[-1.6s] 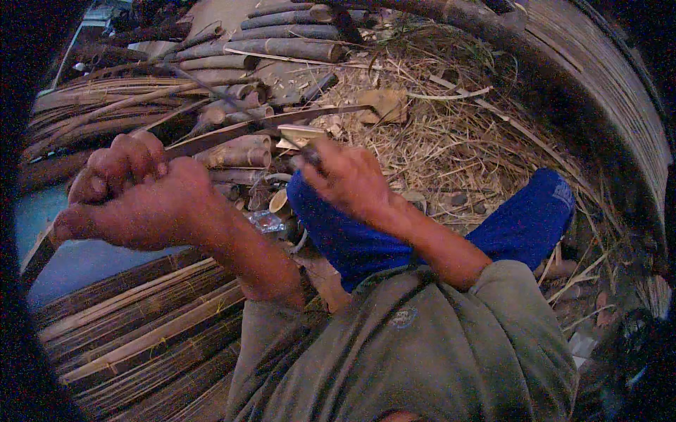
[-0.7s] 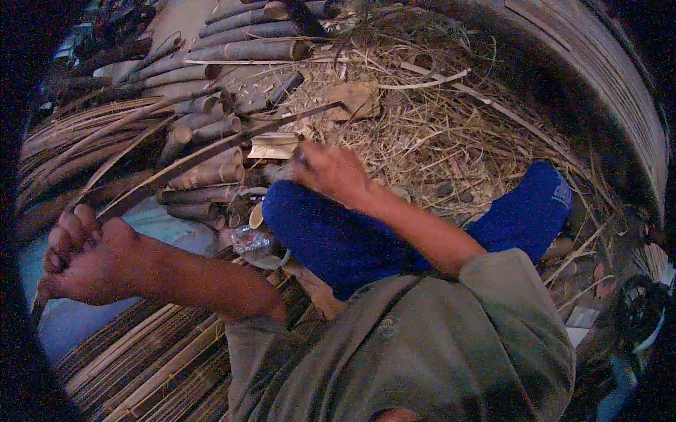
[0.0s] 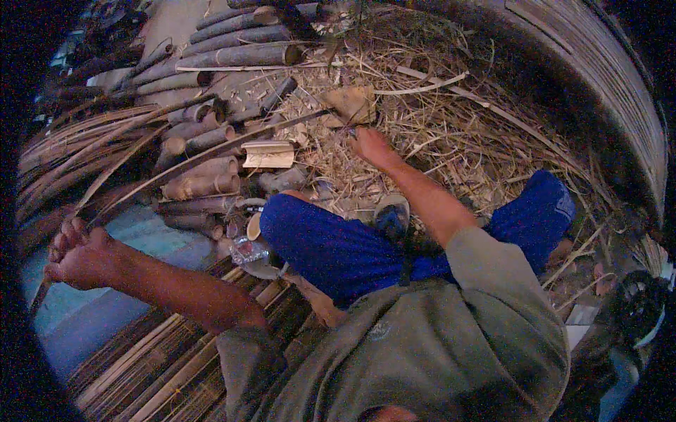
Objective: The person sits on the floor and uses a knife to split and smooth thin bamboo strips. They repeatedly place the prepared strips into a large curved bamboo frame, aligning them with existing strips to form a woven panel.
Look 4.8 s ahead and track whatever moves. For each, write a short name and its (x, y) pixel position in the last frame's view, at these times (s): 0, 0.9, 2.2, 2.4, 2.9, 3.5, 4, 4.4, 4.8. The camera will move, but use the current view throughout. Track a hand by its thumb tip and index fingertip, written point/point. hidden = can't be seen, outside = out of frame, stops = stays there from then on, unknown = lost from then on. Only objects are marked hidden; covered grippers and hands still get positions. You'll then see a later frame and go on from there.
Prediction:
long-bladed knife: (336, 116) (292, 136) (286, 133) (299, 120) (347, 120) (376, 140) (212, 193) (149, 238) (246, 161)
long thin bamboo strip: (127, 197) (108, 228) (128, 222) (125, 211) (126, 202) (112, 216) (109, 264) (121, 254) (125, 275)
left hand: (48, 271)/(61, 247) (47, 305)/(64, 262) (53, 317)/(70, 281) (49, 300)/(65, 267) (48, 289)/(69, 258) (48, 266)/(63, 249) unknown
right hand: (343, 145)/(353, 136) (324, 178)/(335, 170) (304, 167)/(315, 158) (318, 153)/(327, 147) (357, 148)/(366, 143) (366, 160)/(366, 168) (283, 243)/(285, 208) (244, 269)/(240, 233) (278, 207)/(290, 190)

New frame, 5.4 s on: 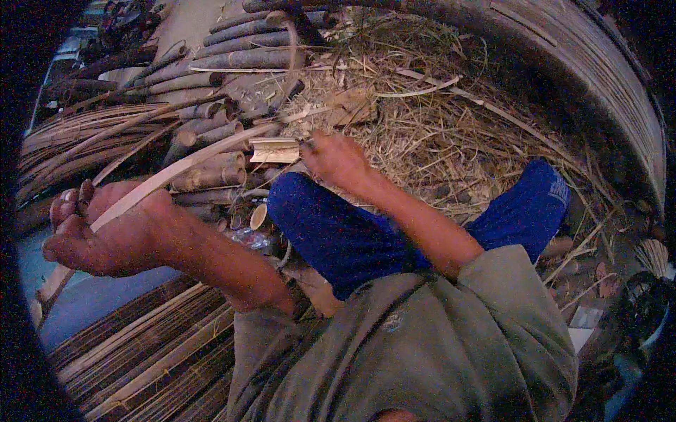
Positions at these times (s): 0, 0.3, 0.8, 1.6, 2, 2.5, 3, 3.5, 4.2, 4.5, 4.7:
long-bladed knife: (285, 127) (254, 139) (305, 108) (327, 130) (361, 128) (204, 165) (280, 119) (300, 128) (351, 120) (198, 169) (256, 132)
long thin bamboo strip: (150, 186) (156, 184) (164, 174) (171, 185) (165, 180) (157, 183) (160, 176) (162, 172) (152, 169) (167, 168) (162, 173)
left hand: (52, 249)/(70, 216) (57, 239)/(74, 219) (62, 235)/(69, 217) (67, 246)/(77, 230) (67, 223)/(82, 211) (66, 265)/(100, 216) (64, 263)/(103, 218) (63, 246)/(97, 214) (70, 245)/(94, 201) (68, 257)/(105, 200) (68, 263)/(105, 205)
right hand: (303, 157)/(314, 149) (300, 153)/(312, 145) (318, 137)/(328, 131) (343, 145)/(351, 137) (372, 154)/(382, 152) (264, 190)/(274, 171) (310, 157)/(320, 147) (335, 148)/(344, 143) (357, 149)/(367, 144) (264, 188)/(277, 171) (288, 173)/(301, 161)

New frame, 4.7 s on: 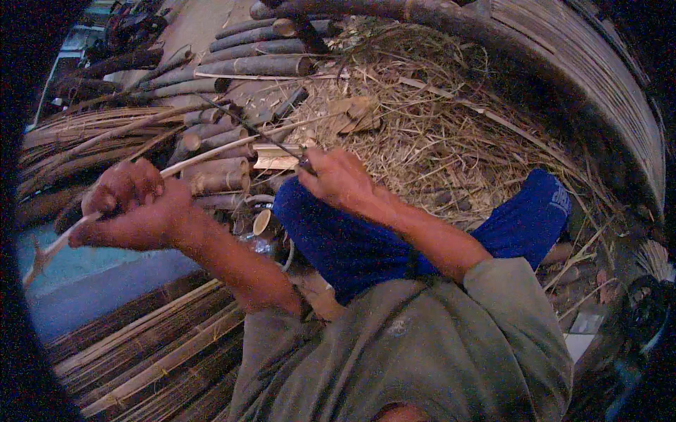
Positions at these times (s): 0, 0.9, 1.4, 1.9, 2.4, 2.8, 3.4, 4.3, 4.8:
long-bladed knife: (264, 135) (298, 126) (354, 118) (373, 134) (344, 90) (406, 52) (357, 126) (214, 143) (269, 137)
long thin bamboo strip: (172, 169) (173, 153) (157, 159) (158, 188) (264, 141) (442, 118) (102, 117) (147, 179) (153, 176)
left hand: (71, 252)/(113, 197) (62, 213)/(99, 185) (68, 212)/(101, 186) (85, 231)/(101, 219) (159, 172)/(177, 164) (309, 126)/(290, 124) unknown
right hand: (294, 176)/(307, 165) (327, 154)/(339, 147) (364, 147)/(373, 140) (379, 157)/(390, 159) (363, 139)/(364, 151) (413, 97)/(395, 113) (371, 157)/(374, 134) (264, 189)/(265, 164) (295, 165)/(308, 157)

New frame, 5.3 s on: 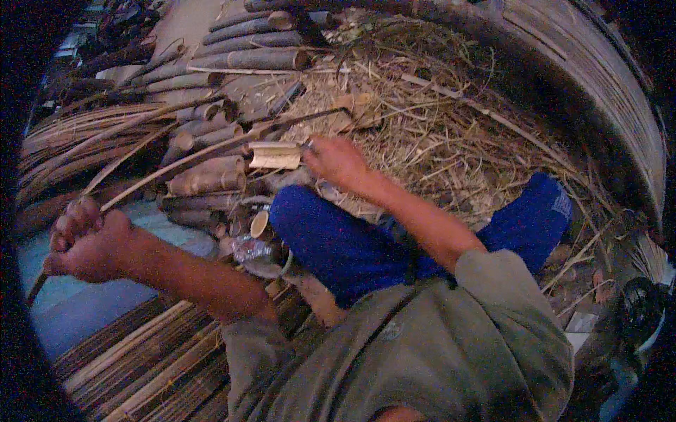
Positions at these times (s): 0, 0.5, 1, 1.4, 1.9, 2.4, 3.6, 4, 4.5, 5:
long-bladed knife: (280, 131) (339, 117) (361, 125) (310, 123) (185, 156) (263, 139) (354, 121) (347, 116) (197, 180) (261, 139)
long thin bamboo strip: (137, 188) (141, 173) (146, 170) (114, 196) (124, 209) (136, 192) (141, 176) (112, 214) (139, 224) (142, 222)
left hand: (41, 265)/(66, 239) (49, 245)/(66, 218) (49, 231)/(68, 209) (45, 273)/(60, 226) unknown
right hand: (303, 160)/(315, 149) (339, 144)/(346, 136) (373, 149)/(381, 149) (337, 160)/(349, 157) (256, 212)/(264, 189) (300, 167)/(311, 157) (365, 149)/(373, 149) (362, 149)/(371, 146) (252, 217)/(262, 192) (279, 186)/(292, 176)

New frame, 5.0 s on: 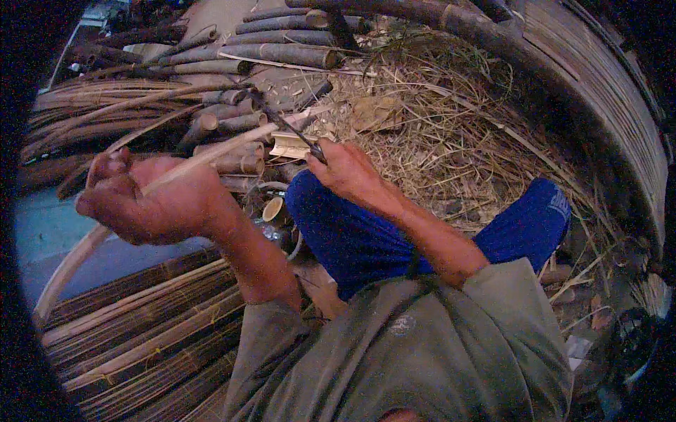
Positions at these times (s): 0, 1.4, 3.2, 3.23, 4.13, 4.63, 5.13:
long-bladed knife: (287, 127) (278, 133) (329, 127) (334, 125) (301, 125) (316, 112) (334, 115)
long thin bamboo strip: (174, 173) (177, 164) (167, 157) (172, 153) (219, 132) (214, 122) (208, 134)
left hand: (83, 210)/(122, 187) (79, 207)/(100, 177) (53, 250)/(88, 188) (52, 252)/(87, 188) (67, 206)/(131, 155) (60, 194)/(123, 153) (91, 168)/(146, 135)
right hand: (300, 171)/(312, 164) (293, 164)/(304, 152) (347, 160)/(357, 160) (350, 161)/(361, 162) (320, 170)/(333, 161) (341, 146)/(355, 142) (349, 150)/(358, 149)

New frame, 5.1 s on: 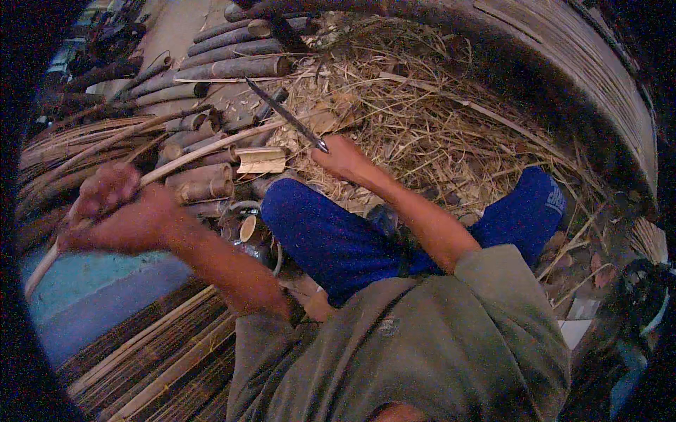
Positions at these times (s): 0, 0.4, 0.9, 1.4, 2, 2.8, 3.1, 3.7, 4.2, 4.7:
long-bladed knife: (293, 120) (277, 117) (282, 122) (280, 136) (272, 144) (335, 134) (324, 130) (302, 129) (288, 135) (329, 127)
long thin bamboo strip: (156, 174) (172, 163) (166, 169) (168, 171) (170, 175) (170, 152) (159, 149) (158, 160) (169, 147) (161, 151)
left hand: (61, 234)/(101, 188) (162, 143)/(179, 123) (149, 150)/(166, 128) (134, 169)/(151, 153) (130, 182)/(149, 165) (121, 154)/(160, 147) (135, 159)/(166, 139) (141, 162)/(174, 152) (159, 148)/(191, 137) (143, 151)/(174, 146)
right hand: (313, 154)/(323, 150) (300, 154)/(308, 144) (302, 151)/(309, 141) (302, 155)/(313, 149) (300, 162)/(312, 153) (351, 157)/(361, 149) (340, 155)/(349, 151) (320, 154)/(330, 147) (311, 163)/(317, 152) (346, 150)/(353, 142)

